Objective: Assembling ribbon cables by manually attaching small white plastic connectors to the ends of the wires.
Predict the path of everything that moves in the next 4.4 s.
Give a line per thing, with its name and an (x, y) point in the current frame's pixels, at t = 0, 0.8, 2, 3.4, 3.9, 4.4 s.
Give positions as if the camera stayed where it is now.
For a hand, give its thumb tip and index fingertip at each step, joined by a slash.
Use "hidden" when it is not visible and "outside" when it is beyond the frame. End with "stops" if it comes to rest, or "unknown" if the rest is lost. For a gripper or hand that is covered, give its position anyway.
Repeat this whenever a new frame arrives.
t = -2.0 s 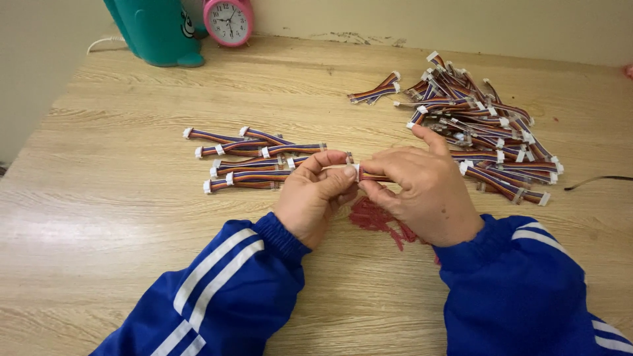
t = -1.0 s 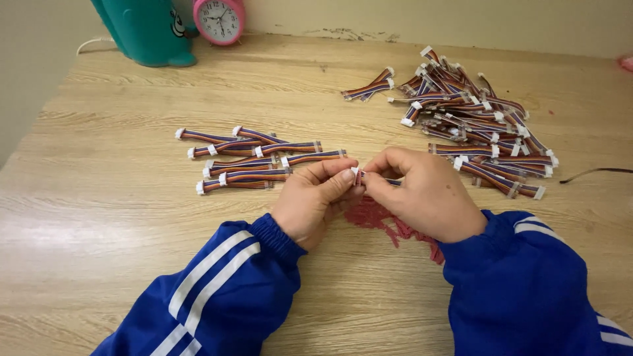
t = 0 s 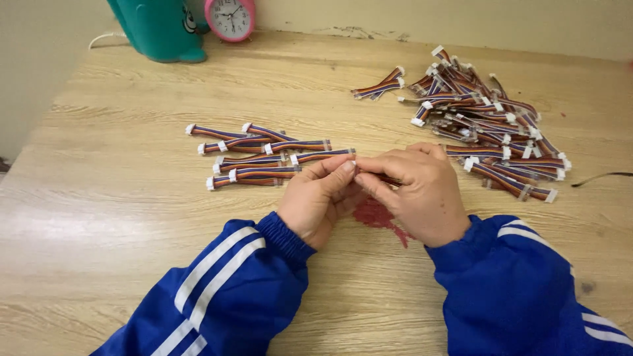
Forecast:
multicolored ribbon cable with white connector: (388, 179) (396, 183) (397, 191) (393, 195) (396, 202) (397, 201)
left hand: (352, 167)/(352, 160) (358, 169)/(360, 161) (366, 173)/(369, 164) (362, 174)/(363, 164) (371, 179)/(375, 168) (370, 179)/(375, 168)
right hand: (359, 174)/(356, 170) (369, 181)/(370, 178) (377, 186)/(373, 186) (369, 188)/(370, 188) (377, 188)/(379, 194) (378, 181)/(377, 191)

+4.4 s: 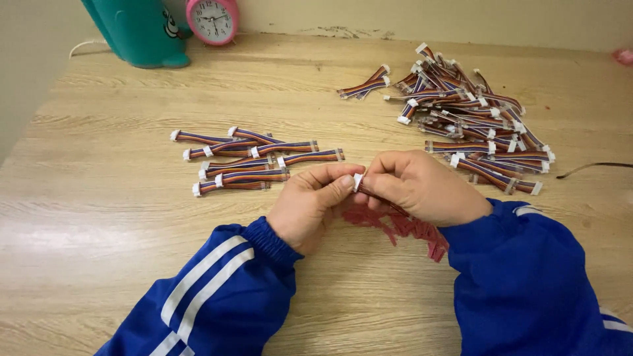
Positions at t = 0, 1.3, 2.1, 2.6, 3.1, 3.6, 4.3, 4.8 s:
multicolored ribbon cable with white connector: (382, 200) (380, 202) (367, 171) (309, 139) (298, 143) stops
multicolored ribbon cable with white connector: (459, 146) (459, 146) (459, 146) (459, 148) (461, 146) (382, 151) (383, 139) (380, 145)
left hand: (356, 179)/(361, 168) (356, 181)/(360, 169) (336, 162)/(339, 152) (284, 134)/(280, 125) (278, 137)/(272, 117) (331, 149)/(358, 150) (347, 162)/(351, 157) (340, 160)/(346, 160)
right hand: (363, 181)/(363, 191) (364, 183)/(366, 193) (378, 179)/(373, 166) (451, 148)/(440, 144) (440, 151)/(443, 141) (392, 138)/(399, 126) (409, 124)/(421, 129) (421, 117)/(410, 129)

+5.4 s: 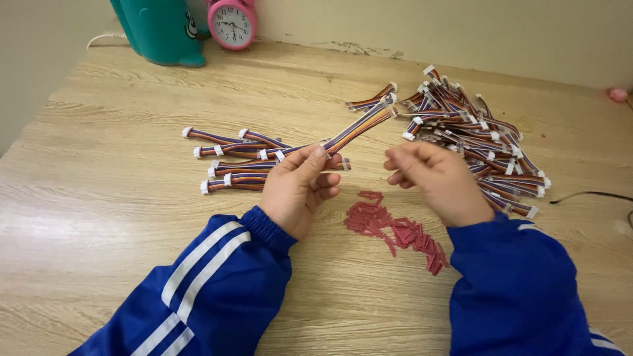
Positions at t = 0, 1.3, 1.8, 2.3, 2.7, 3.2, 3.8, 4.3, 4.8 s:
multicolored ribbon cable with white connector: (360, 125) (370, 140) (370, 142) (373, 149) (374, 154) (380, 164) (387, 182) (387, 198) (386, 205)
small red plastic clip: hidden hidden hidden hidden hidden (379, 160) (367, 176) (369, 178) (370, 180)
left hand: (322, 150)/(327, 150) (331, 157)/(337, 152) (331, 157)/(335, 154) (335, 161)/(338, 157) (339, 162)/(342, 158) (345, 165)/(347, 160) (362, 180)/(362, 178) (366, 184)/(367, 185) (364, 192)/(368, 192)
right hand: (396, 152)/(390, 153) (365, 194)/(369, 191) (382, 177)/(382, 180) (382, 172)/(374, 166) (397, 162)/(385, 154) (380, 173)/(378, 150) (368, 182)/(361, 164) (374, 179)/(368, 179) (376, 168)/(372, 176)

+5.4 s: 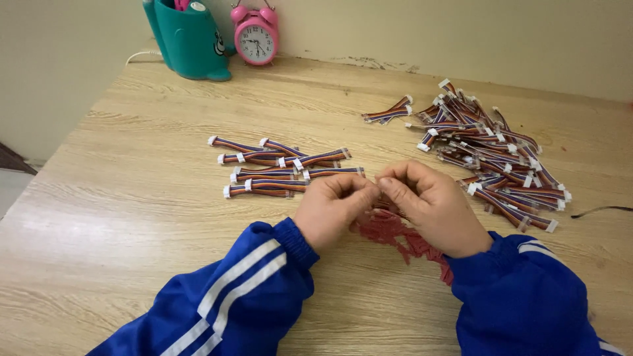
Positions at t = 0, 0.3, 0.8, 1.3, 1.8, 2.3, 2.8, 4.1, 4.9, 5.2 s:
multicolored ribbon cable with white connector: (393, 208) (392, 190) (393, 190) (391, 175) (397, 179) (398, 190) stops
small red plastic clip: hidden hidden hidden (383, 185) (381, 184) (379, 190) (377, 190) (373, 193) (370, 189) (370, 188)
left hand: (376, 191)/(379, 196) (372, 179)/(374, 189) (371, 183)/(373, 188) (364, 183)/(365, 163) (365, 182)/(367, 175) (364, 186)/(362, 166) (367, 189)/(360, 173) (363, 192)/(355, 179) (361, 187)/(365, 178) (362, 188)/(365, 177)
right hand: (384, 177)/(375, 179) (375, 194)/(373, 172) (376, 195)/(372, 175) (382, 193)/(384, 177) (383, 193)/(387, 178) (380, 199)/(383, 183) (378, 198)/(382, 183) (370, 198)/(372, 192) (372, 193)/(367, 185) (371, 193)/(371, 184)

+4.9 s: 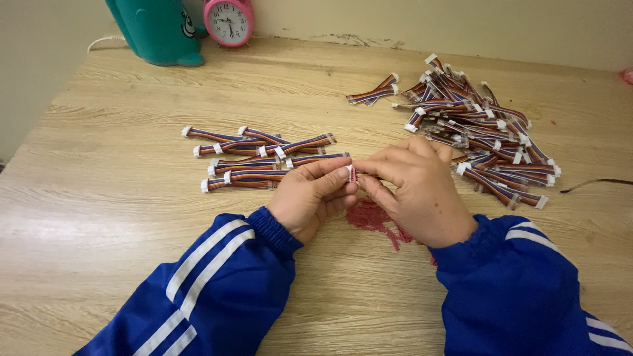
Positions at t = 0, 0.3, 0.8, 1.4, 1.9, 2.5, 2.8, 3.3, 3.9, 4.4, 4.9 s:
multicolored ribbon cable with white connector: (384, 177) (385, 176) (387, 173) (390, 176) (388, 178) (387, 175) (389, 180) (394, 190) (394, 193) (388, 199) (390, 206)
small red plastic clip: (355, 174) (355, 173) (358, 172) (361, 173) (358, 173) (356, 174) (361, 178) (368, 187) hidden hidden hidden
left hand: (347, 173)/(350, 163) (348, 173)/(351, 162) (351, 172)/(352, 162) (349, 175)/(343, 160) (350, 175)/(342, 163) (347, 173)/(340, 160) (350, 178)/(345, 164) (364, 184)/(358, 170) (365, 186)/(365, 176) (360, 186)/(364, 176) (364, 193)/(369, 182)
right hand: (357, 179)/(352, 170) (356, 179)/(355, 169) (359, 181)/(358, 169) (360, 181)/(358, 171) (358, 187)/(358, 175) (361, 183)/(358, 163) (373, 184)/(370, 179) (371, 198)/(377, 199) (374, 198)/(379, 205) (379, 188)/(379, 197) (379, 195)/(379, 201)

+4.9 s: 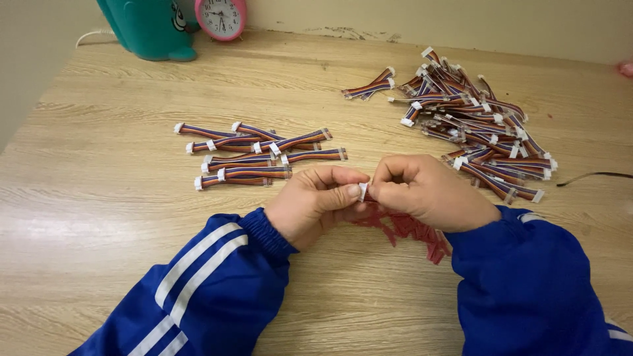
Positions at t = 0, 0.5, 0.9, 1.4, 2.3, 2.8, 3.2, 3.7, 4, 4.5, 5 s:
multicolored ribbon cable with white connector: (387, 203) (388, 204) (385, 198) (388, 198) (390, 185) (389, 187) (382, 180) (304, 132) stops
left hand: (360, 190)/(366, 178) (362, 192)/(364, 181) (359, 184)/(363, 174) (363, 188)/(362, 179) (360, 179)/(363, 170) (359, 179)/(361, 171) (357, 175)/(358, 165) (280, 125)/(282, 116) (278, 127)/(281, 122) (276, 129)/(279, 125) (273, 135)/(274, 130)
right hand: (375, 192)/(375, 198) (371, 197)/(376, 202) (374, 186)/(369, 187) (371, 183)/(371, 182) (365, 192)/(365, 178) (371, 186)/(369, 177) (378, 162)/(368, 165) (457, 137)/(448, 132) (462, 147)/(454, 144) (459, 179)/(468, 163) (462, 175)/(466, 171)

